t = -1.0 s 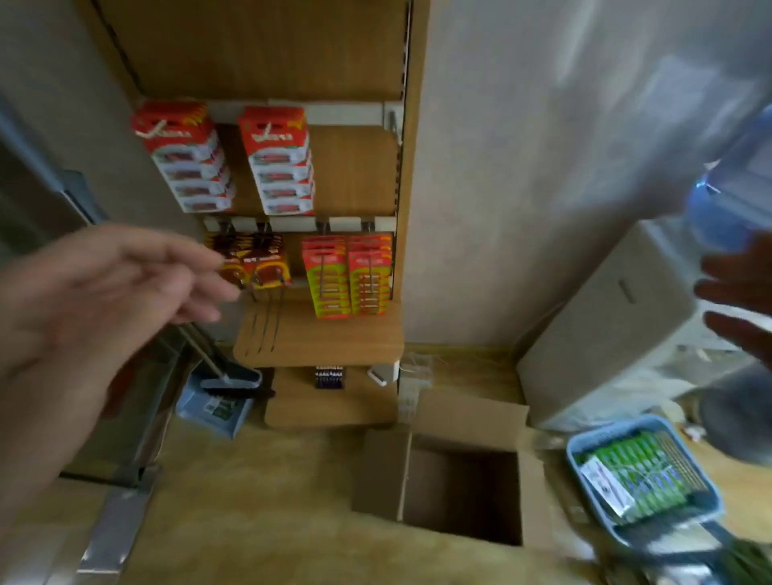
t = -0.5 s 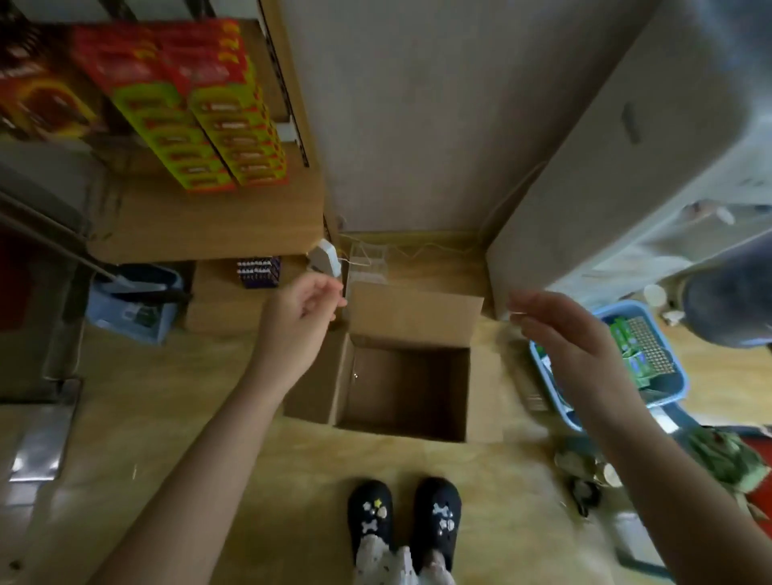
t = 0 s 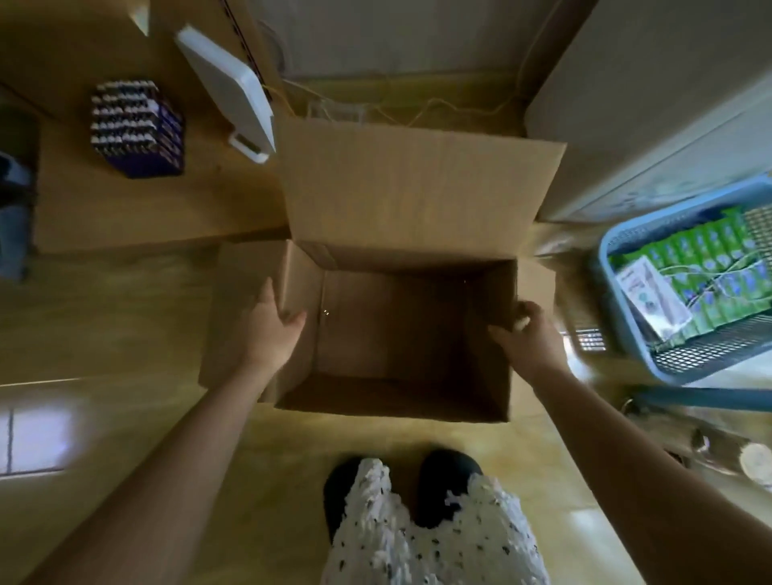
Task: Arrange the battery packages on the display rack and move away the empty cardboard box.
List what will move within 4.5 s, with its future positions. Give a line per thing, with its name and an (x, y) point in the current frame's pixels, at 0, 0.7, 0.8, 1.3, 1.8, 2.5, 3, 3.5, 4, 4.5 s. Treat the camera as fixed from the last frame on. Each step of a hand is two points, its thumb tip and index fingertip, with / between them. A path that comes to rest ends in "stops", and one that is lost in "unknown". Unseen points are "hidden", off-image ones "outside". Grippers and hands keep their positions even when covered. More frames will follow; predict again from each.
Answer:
open brown cardboard box: (398, 308) (216, 377) outside hidden hidden hidden hidden hidden outside outside
left hand: (302, 310)/(265, 271) outside outside unknown
right hand: (493, 325)/(519, 303) (468, 330)/(468, 323) (376, 319)/(390, 308) unknown

